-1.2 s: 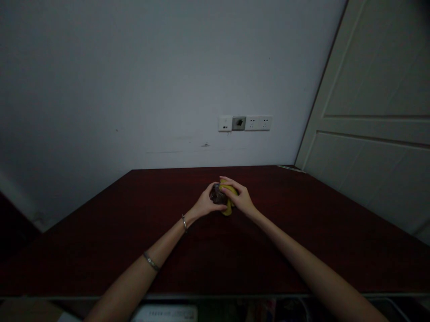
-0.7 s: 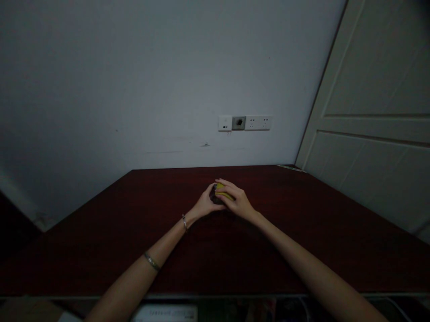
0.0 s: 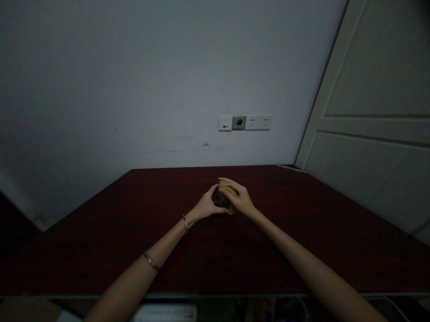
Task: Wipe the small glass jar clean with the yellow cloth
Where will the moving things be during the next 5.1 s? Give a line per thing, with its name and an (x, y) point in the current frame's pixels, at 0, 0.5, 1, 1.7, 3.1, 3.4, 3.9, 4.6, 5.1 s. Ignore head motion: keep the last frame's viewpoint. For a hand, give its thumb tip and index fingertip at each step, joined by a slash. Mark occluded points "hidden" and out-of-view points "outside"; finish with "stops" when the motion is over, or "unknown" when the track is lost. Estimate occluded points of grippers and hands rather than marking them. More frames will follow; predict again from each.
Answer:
small glass jar: (220, 197) (218, 190) (216, 189) (220, 190) (216, 191) (219, 193) stops
left hand: (229, 212)/(225, 185) (227, 202)/(223, 186) (223, 194)/(223, 189) (221, 206)/(215, 180) (225, 205)/(216, 183) (227, 209)/(219, 184) stops
right hand: (223, 191)/(220, 188) (230, 182)/(225, 178) (217, 206)/(221, 177) (219, 195)/(226, 176) (222, 191)/(220, 183) (225, 185)/(222, 180) stops

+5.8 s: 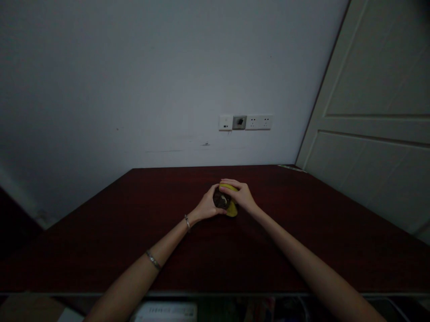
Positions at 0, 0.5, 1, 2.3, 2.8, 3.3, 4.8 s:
small glass jar: (222, 198) (222, 198) (215, 191) (215, 189) (216, 189) (218, 192) (214, 191)
yellow cloth: (231, 199) (231, 200) (226, 191) (226, 193) (227, 194) (229, 197) (224, 189)
left hand: (229, 214)/(224, 185) (227, 214)/(224, 186) (227, 203)/(220, 185) stops

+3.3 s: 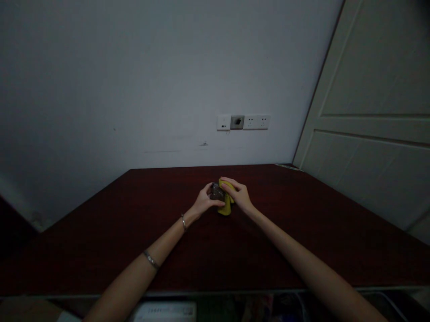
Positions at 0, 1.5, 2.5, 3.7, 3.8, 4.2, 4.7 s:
yellow cloth: (227, 197) (222, 189) (224, 188) (227, 193) (227, 195) (221, 188) (220, 190)
right hand: (223, 186)/(220, 180) (218, 193)/(215, 186) (219, 194)/(215, 186) (221, 191)/(218, 184) (222, 190)/(218, 182) (218, 196)/(213, 190) (217, 197)/(211, 193)

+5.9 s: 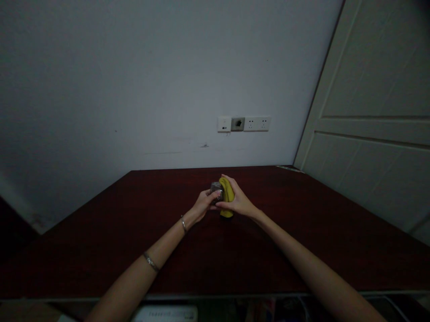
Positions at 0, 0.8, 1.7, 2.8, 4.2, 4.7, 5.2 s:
left hand: (221, 192)/(222, 192) (225, 204)/(216, 182) (226, 205)/(219, 186) stops
right hand: (218, 205)/(222, 175) (220, 194)/(223, 178) (223, 189)/(218, 183) stops

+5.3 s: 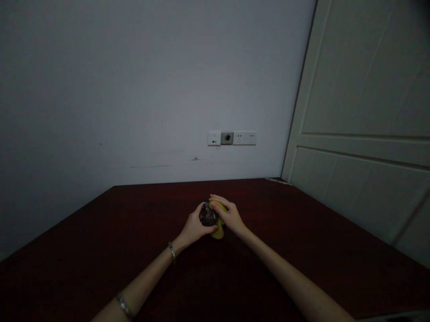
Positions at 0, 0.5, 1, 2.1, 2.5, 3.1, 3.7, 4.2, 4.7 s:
yellow cloth: (219, 219) (218, 216) (215, 211) (216, 209) (215, 209) (220, 219) stops

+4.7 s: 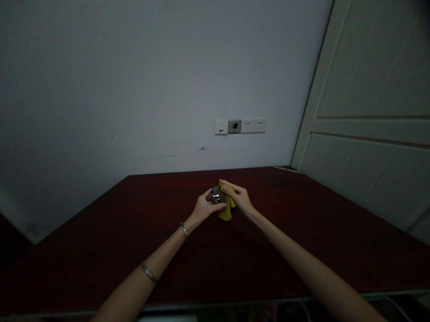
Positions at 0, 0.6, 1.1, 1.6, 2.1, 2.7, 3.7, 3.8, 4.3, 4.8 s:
small glass jar: (217, 195) (214, 193) (213, 196) (211, 198) (218, 201) (224, 201) (216, 196) stops
yellow cloth: (227, 202) (225, 197) (222, 193) (217, 196) (225, 193) (234, 206) (227, 200) stops
left hand: (225, 205)/(220, 190) (223, 203)/(217, 189) (223, 206)/(216, 189) (223, 207)/(218, 190) (228, 211)/(222, 192) (232, 216)/(226, 191) (221, 197)/(221, 198) (220, 199)/(221, 199) (223, 211)/(218, 190) (224, 208)/(216, 188)
right hand: (224, 189)/(220, 183) (220, 194)/(216, 188) (218, 197)/(213, 192) (216, 205)/(208, 201) (220, 196)/(214, 192) (226, 186)/(222, 185) (219, 207)/(219, 182) (219, 204)/(220, 181) (218, 203)/(219, 183) (222, 195)/(218, 183)

